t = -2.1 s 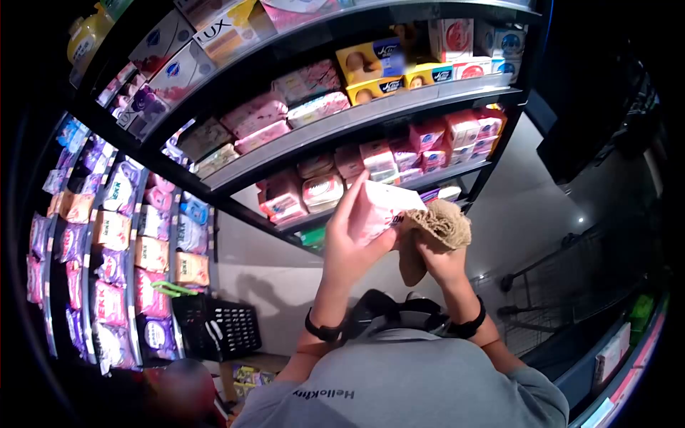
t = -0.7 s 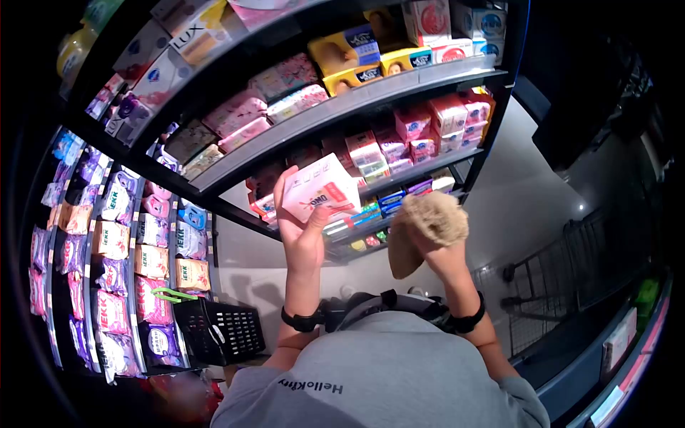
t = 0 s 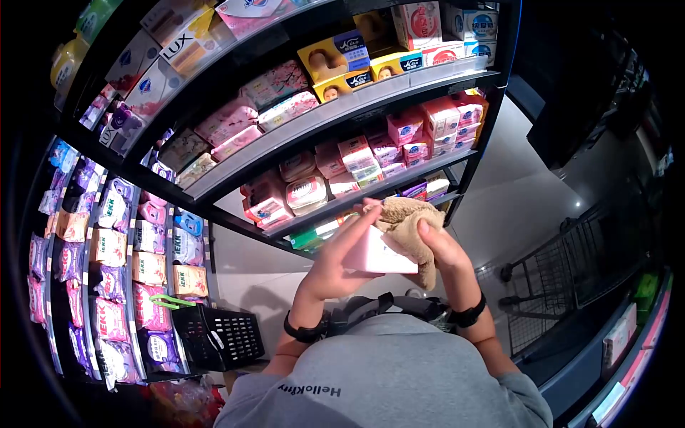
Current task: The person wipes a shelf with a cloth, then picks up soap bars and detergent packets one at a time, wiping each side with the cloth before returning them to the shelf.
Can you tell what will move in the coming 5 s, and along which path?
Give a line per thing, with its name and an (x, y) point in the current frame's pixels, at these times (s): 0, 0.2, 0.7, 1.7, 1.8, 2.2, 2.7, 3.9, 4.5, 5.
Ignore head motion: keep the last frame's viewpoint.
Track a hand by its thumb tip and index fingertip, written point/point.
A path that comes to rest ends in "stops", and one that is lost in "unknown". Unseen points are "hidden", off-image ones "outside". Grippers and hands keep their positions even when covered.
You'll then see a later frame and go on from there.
tan cloth: (412, 229) (396, 246) (415, 238) (437, 220) (436, 214) (439, 227) (419, 203) (439, 218) (447, 204) (458, 198)
pale pink OMO soap pack: (377, 251) (341, 225) (335, 214) (359, 233) (361, 232) (406, 213) (393, 214) (400, 228) (414, 212) (421, 228)
left hand: (384, 269)/(373, 204) (355, 246)/(312, 191) (345, 226)/(307, 195) (355, 253)/(324, 204) (353, 247)/(325, 202) (410, 233)/(375, 190) (405, 227)/(369, 199) (399, 258)/(369, 207) (422, 234)/(391, 193) (439, 269)/(408, 194)
right hand: (418, 220)/(381, 203) (395, 223)/(363, 219) (377, 238)/(381, 187) (413, 204)/(426, 177) (410, 201)/(421, 178) (413, 220)/(402, 187) (436, 195)/(405, 187) (411, 225)/(408, 197) (442, 196)/(426, 182) (433, 206)/(429, 190)

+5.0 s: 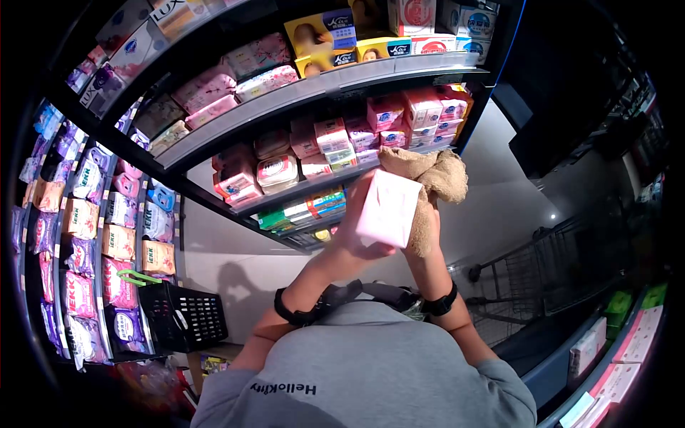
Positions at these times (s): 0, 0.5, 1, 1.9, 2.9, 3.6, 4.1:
tan cloth: (431, 186) (427, 179) (375, 177) (350, 178) (394, 180) (397, 177) (422, 183)
pale pink OMO soap pack: (389, 209) (375, 214) (337, 192) (301, 177) (308, 148) (301, 139) (301, 139)
left hand: (405, 255)/(378, 174) (390, 235)/(357, 178) (341, 211)/(333, 167) (304, 190)/(300, 165) (309, 161)/(304, 148) (334, 158)/(329, 135) (390, 122)/(376, 120)
right hand: (404, 191)/(401, 175) (440, 169)/(391, 148) (361, 181)/(354, 169) (348, 164)/(337, 167) (407, 168)/(397, 163) (409, 167)/(400, 162) (443, 178)/(431, 165)

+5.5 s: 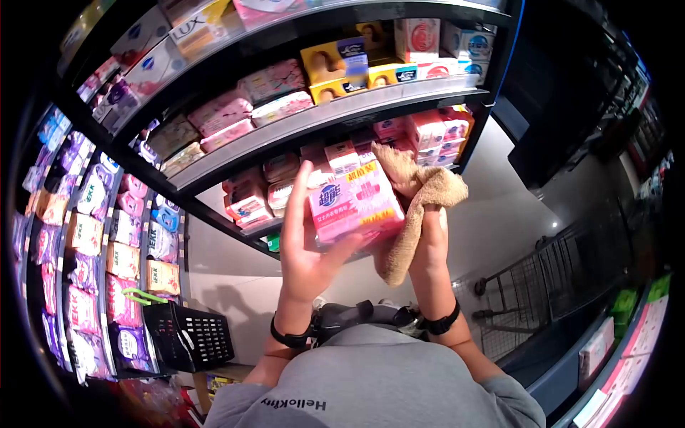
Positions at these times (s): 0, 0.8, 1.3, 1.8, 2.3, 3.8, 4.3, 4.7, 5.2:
tan cloth: (422, 201) (433, 207) (405, 204) (413, 217) (401, 228) (402, 241) (411, 224) (432, 218) (441, 216)
bright pink soap pack: (355, 203) (384, 187) (350, 187) (362, 204) (343, 213) (339, 223) (357, 238) (414, 221) (400, 210)
left hand: (365, 230)/(308, 163) (387, 224)/(366, 163) (379, 218)/(322, 172) (381, 232)/(344, 191) (373, 234)/(323, 197) (355, 241)/(306, 209) (363, 266)/(317, 199) (410, 251)/(385, 198) (415, 234)/(393, 193)
right hand: (424, 203)/(412, 171) (414, 203)/(415, 164) (376, 215)/(385, 170) (389, 221)/(398, 194) (375, 233)/(385, 205) (381, 252)/(385, 219) (418, 234)/(394, 193) (426, 216)/(410, 193) (427, 217)/(432, 188)

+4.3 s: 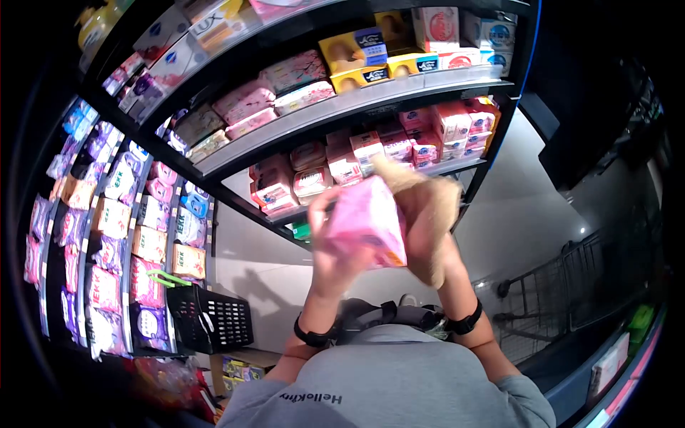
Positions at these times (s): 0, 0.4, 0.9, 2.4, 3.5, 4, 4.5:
tan cloth: (426, 214) (451, 210) (458, 207) (443, 199) (414, 229) (441, 211) (435, 210)
bright pink soap pack: (366, 223) (425, 210) (411, 198) (387, 203) (382, 214) (382, 215) (412, 252)
left hand: (370, 251)/(332, 184) (421, 240)/(400, 185) (429, 224)/(409, 181) (395, 209)/(370, 174) (409, 241)/(386, 184) (394, 241)/(367, 176) (404, 286)/(401, 219)
right hand: (430, 223)/(412, 182) (443, 207)/(430, 184) (443, 207)/(450, 178) (444, 193)/(433, 174) (417, 234)/(410, 209) (395, 224)/(409, 188) (439, 203)/(411, 179)

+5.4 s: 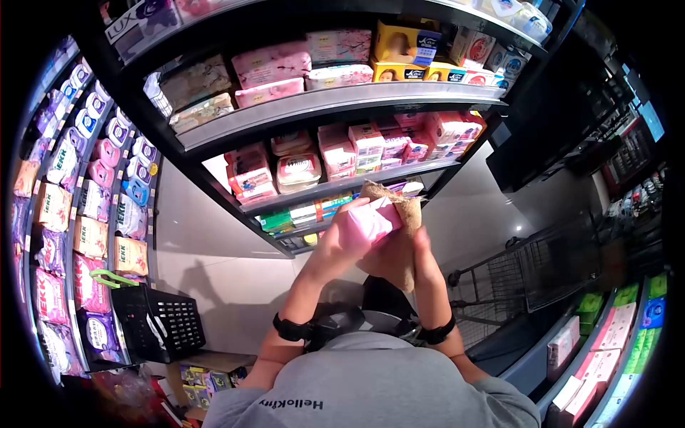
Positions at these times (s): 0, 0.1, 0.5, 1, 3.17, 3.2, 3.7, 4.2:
tan cloth: (400, 227) (395, 225) (388, 216) (325, 223) (402, 209) (402, 216) (395, 194) (421, 211)
bright pink soap pack: (372, 221) (363, 223) (294, 215) (299, 217) (366, 172) (371, 175) (389, 235) (375, 199)
left hand: (369, 238)/(366, 198) (373, 261)/(356, 196) (267, 210)/(288, 189) (271, 207)/(293, 194) (380, 191)/(356, 164) (387, 198)/(362, 166) (397, 256)/(399, 209) (375, 201)/(345, 177)
right hand: (419, 223)/(390, 203) (387, 228)/(374, 204) (428, 193)/(400, 178) (353, 213)/(370, 170) (378, 178)/(372, 159) (374, 187)/(374, 164) (386, 206)/(398, 173) (419, 175)/(393, 157)

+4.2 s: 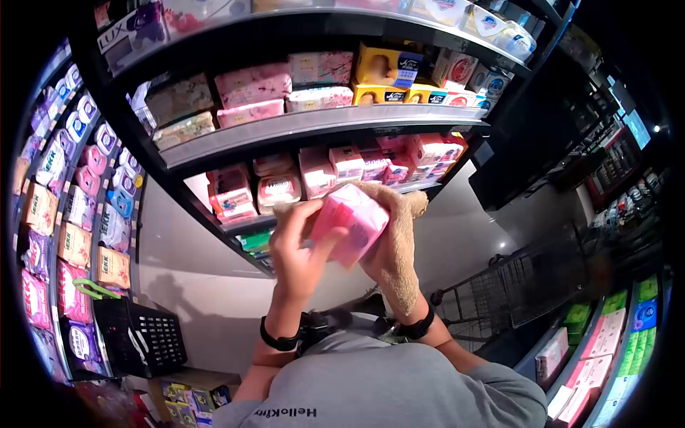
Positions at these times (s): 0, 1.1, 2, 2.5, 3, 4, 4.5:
tan cloth: (396, 235) (390, 217) (368, 214) (400, 241) (413, 241) (400, 246) (389, 234)
bright pink soap pack: (350, 224) (391, 247) (381, 248) (378, 243) (381, 263) (358, 244) (354, 225)
left hand: (349, 226)/(321, 201) (402, 267)/(393, 219) (381, 264)/(376, 227) (379, 261)/(364, 220) (372, 273)/(376, 234) (358, 267)/(350, 220) (351, 230)/(324, 191)
right hand: (393, 201)/(369, 181) (399, 222)/(380, 201) (382, 223)/(365, 206) (375, 217)/(374, 206) (388, 232)/(400, 202) (357, 231)/(361, 200) (386, 191)/(352, 194)

